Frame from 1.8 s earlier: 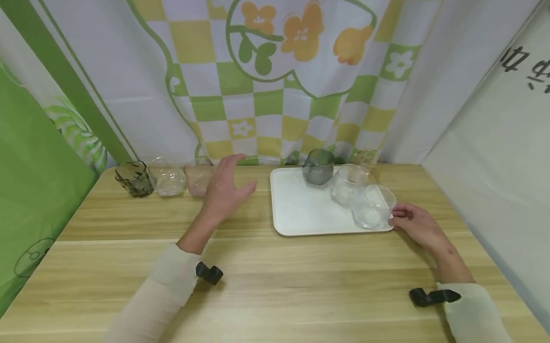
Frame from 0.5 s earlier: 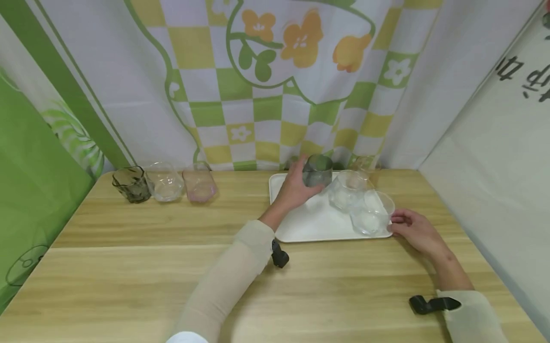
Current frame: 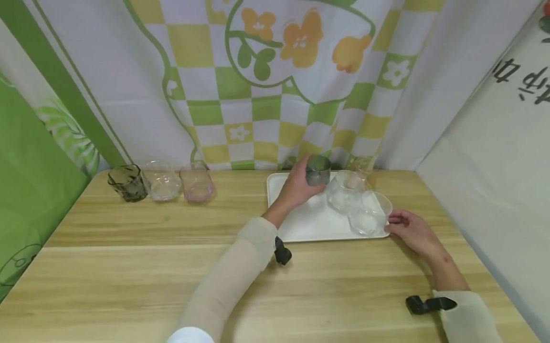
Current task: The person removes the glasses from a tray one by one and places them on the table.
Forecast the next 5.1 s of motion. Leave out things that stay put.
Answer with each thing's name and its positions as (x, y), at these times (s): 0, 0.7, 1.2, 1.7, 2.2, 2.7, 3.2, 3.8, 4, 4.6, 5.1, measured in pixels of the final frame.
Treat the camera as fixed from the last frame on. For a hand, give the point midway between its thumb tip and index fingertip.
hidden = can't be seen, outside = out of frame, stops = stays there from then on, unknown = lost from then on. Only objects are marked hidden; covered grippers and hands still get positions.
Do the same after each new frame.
smoky gray glass: (317, 171) (317, 171) (316, 171) (313, 171) (299, 170) (280, 171) (261, 174) (244, 177) (241, 177) (238, 181) (237, 182)
left hand: (320, 169) (318, 168) (318, 170) (315, 170) (303, 168) (285, 170) (265, 171) (248, 175) (245, 175) (241, 178) (240, 178)

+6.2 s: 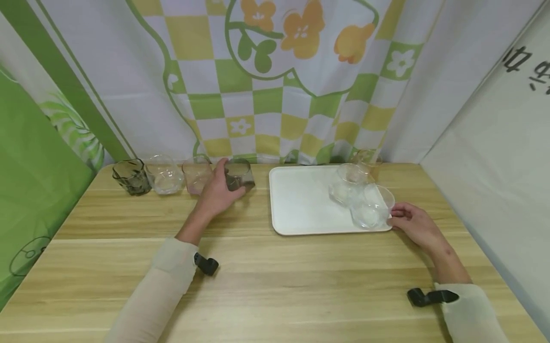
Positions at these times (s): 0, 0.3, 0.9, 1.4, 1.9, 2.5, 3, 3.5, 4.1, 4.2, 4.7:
left hand: (240, 172) (241, 171) (252, 169) (289, 183) (339, 203) (379, 206) (379, 202) (377, 202) (375, 205) (375, 205) (377, 209)

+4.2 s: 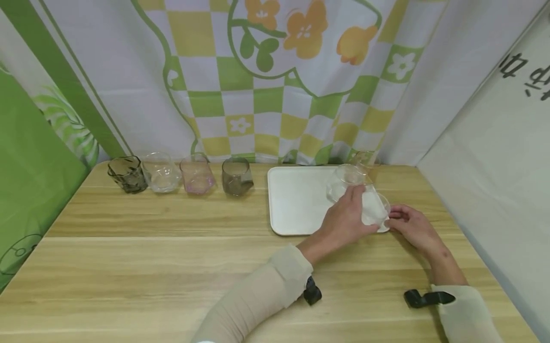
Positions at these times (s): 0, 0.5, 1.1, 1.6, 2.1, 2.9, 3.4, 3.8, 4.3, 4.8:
round clear glass: (370, 208) (373, 212) (356, 209) (317, 205) (283, 206) (231, 208) (202, 210) (176, 209) (151, 206) (137, 201)
left hand: (373, 207) (375, 210) (359, 209) (325, 203) (293, 204) (243, 201) (213, 202) (187, 199) (160, 193) (144, 188)

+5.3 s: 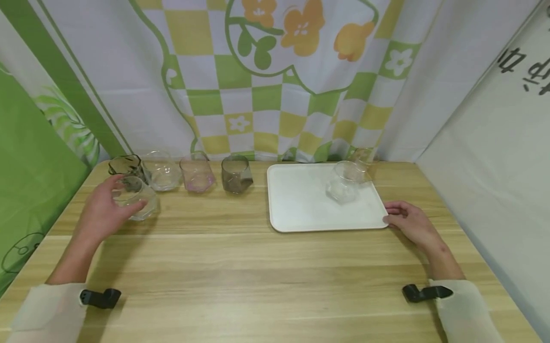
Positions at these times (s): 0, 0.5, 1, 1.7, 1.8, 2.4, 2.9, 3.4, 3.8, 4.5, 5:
left hand: (141, 186) (141, 187) (146, 185) (205, 187) (216, 188) (282, 202) (305, 197) (328, 191) (338, 186) (348, 178) (346, 176)

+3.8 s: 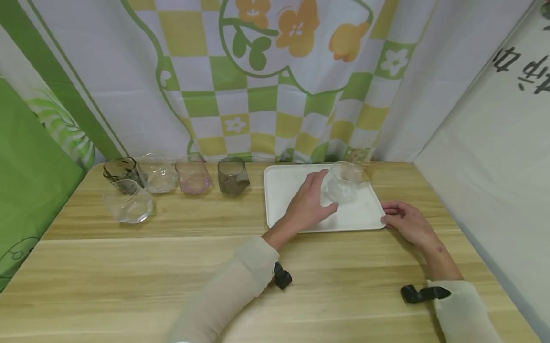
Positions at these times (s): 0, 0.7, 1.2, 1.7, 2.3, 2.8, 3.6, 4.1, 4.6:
faceted clear glass: (342, 183) (342, 183) (344, 182) (344, 182) (341, 183) (338, 184) (285, 192) (242, 195) (206, 200)
left hand: (335, 186) (345, 178) (343, 176) (343, 176) (343, 179) (340, 182) (290, 187) (244, 191) (210, 195)

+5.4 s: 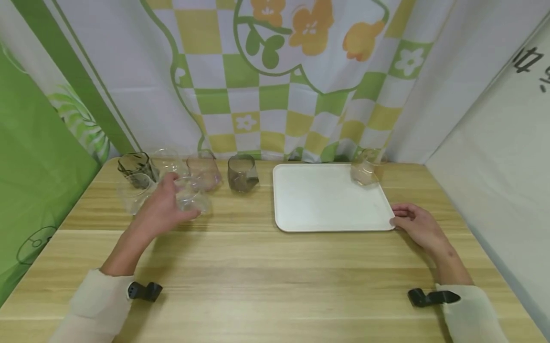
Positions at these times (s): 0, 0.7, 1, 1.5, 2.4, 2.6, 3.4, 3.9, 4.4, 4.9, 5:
faceted clear glass: (191, 197) (182, 198) (180, 197) stops
left hand: (194, 192) (185, 192) (183, 191) (183, 191) (229, 186) (264, 191) (348, 182) (361, 168) (368, 166) stops

